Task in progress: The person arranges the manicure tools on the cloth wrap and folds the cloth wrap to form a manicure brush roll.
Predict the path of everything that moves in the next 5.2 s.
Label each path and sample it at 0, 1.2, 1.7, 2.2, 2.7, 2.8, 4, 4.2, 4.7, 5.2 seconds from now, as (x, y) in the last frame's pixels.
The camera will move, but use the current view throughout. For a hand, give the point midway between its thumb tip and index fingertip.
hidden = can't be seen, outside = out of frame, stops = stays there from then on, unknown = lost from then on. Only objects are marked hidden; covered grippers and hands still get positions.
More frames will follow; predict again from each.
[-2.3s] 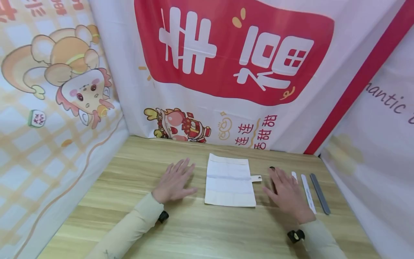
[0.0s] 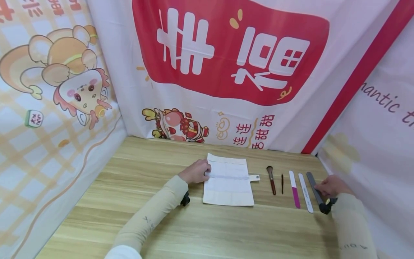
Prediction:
grey nail file: (315, 191) (294, 170) (252, 156) (219, 152) (214, 153) (214, 154) (212, 167) stops
left hand: (205, 175) (204, 177) (205, 177) (205, 177) (204, 176) (205, 177) (206, 173) (206, 173) (203, 188) (203, 192)
right hand: (314, 190) (293, 168) (251, 155) (218, 150) (213, 151) (213, 152) (211, 164) (212, 165) (214, 155) (209, 155)

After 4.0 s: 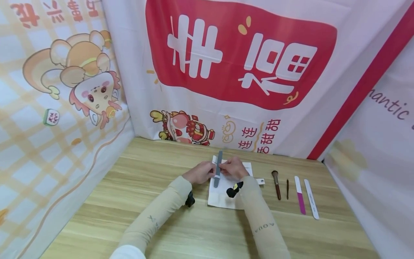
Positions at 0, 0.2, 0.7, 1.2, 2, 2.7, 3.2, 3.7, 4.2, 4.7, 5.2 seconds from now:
grey nail file: (218, 169) (218, 171) (218, 171) (217, 172) (217, 177) (216, 179) (216, 187) stops
left hand: (211, 175) (211, 175) (208, 190) (208, 194) (209, 192) (208, 192) (214, 182) (220, 177) stops
right hand: (217, 167) (217, 168) (220, 157) (215, 157) (213, 164) (213, 168) (248, 170) (300, 187) (305, 196) (309, 195) (309, 196)

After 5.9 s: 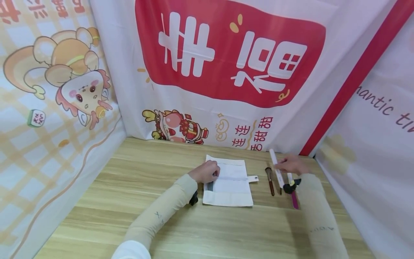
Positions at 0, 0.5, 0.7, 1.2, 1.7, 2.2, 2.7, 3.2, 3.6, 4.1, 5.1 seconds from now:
white nail file: (276, 168) (233, 158) (226, 156) (222, 155) (219, 162) (220, 169) (220, 173) (220, 175) (220, 176) stops
right hand: (272, 167) (230, 155) (222, 152) (219, 155) (217, 161) (218, 166) (218, 169) (221, 167) (218, 159) (216, 162) (215, 162)

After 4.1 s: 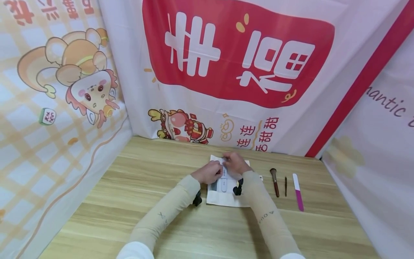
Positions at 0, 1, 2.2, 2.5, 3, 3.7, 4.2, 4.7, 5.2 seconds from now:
white nail file: (224, 176) (224, 178) (225, 179) (225, 186) stops
left hand: (217, 174) (218, 175) (219, 175) (220, 175) (226, 176) stops
right hand: (220, 162) (219, 162) (220, 167) (229, 167) (269, 174) (294, 187) (295, 189) (296, 190) (293, 185)

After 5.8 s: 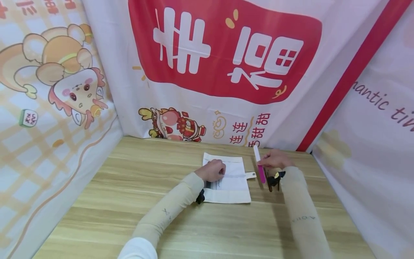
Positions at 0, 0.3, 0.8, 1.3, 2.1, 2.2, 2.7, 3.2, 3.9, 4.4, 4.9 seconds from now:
pink and white nail file: (259, 164) (242, 160) (228, 154) (226, 156) (226, 165) (226, 167) (226, 171) (225, 172) (226, 174) stops
right hand: (256, 163) (238, 158) (226, 152) (224, 156) (225, 163) (225, 165) (224, 168) (225, 159) (221, 159) (221, 160) (222, 165)

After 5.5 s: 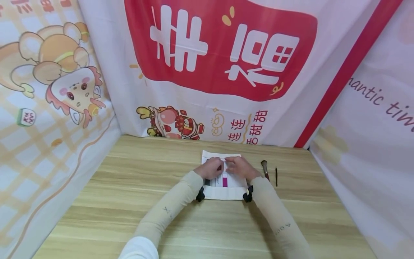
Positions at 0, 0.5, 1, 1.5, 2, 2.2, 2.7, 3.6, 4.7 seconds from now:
thin brown stick tool: (276, 177) (276, 177) (276, 177) (276, 177) (276, 176) (275, 171) (254, 157) (231, 157) (231, 170)
right hand: (223, 164) (249, 160) (276, 166) (273, 173) (271, 174) (271, 168) (252, 154) (227, 153) (229, 166)

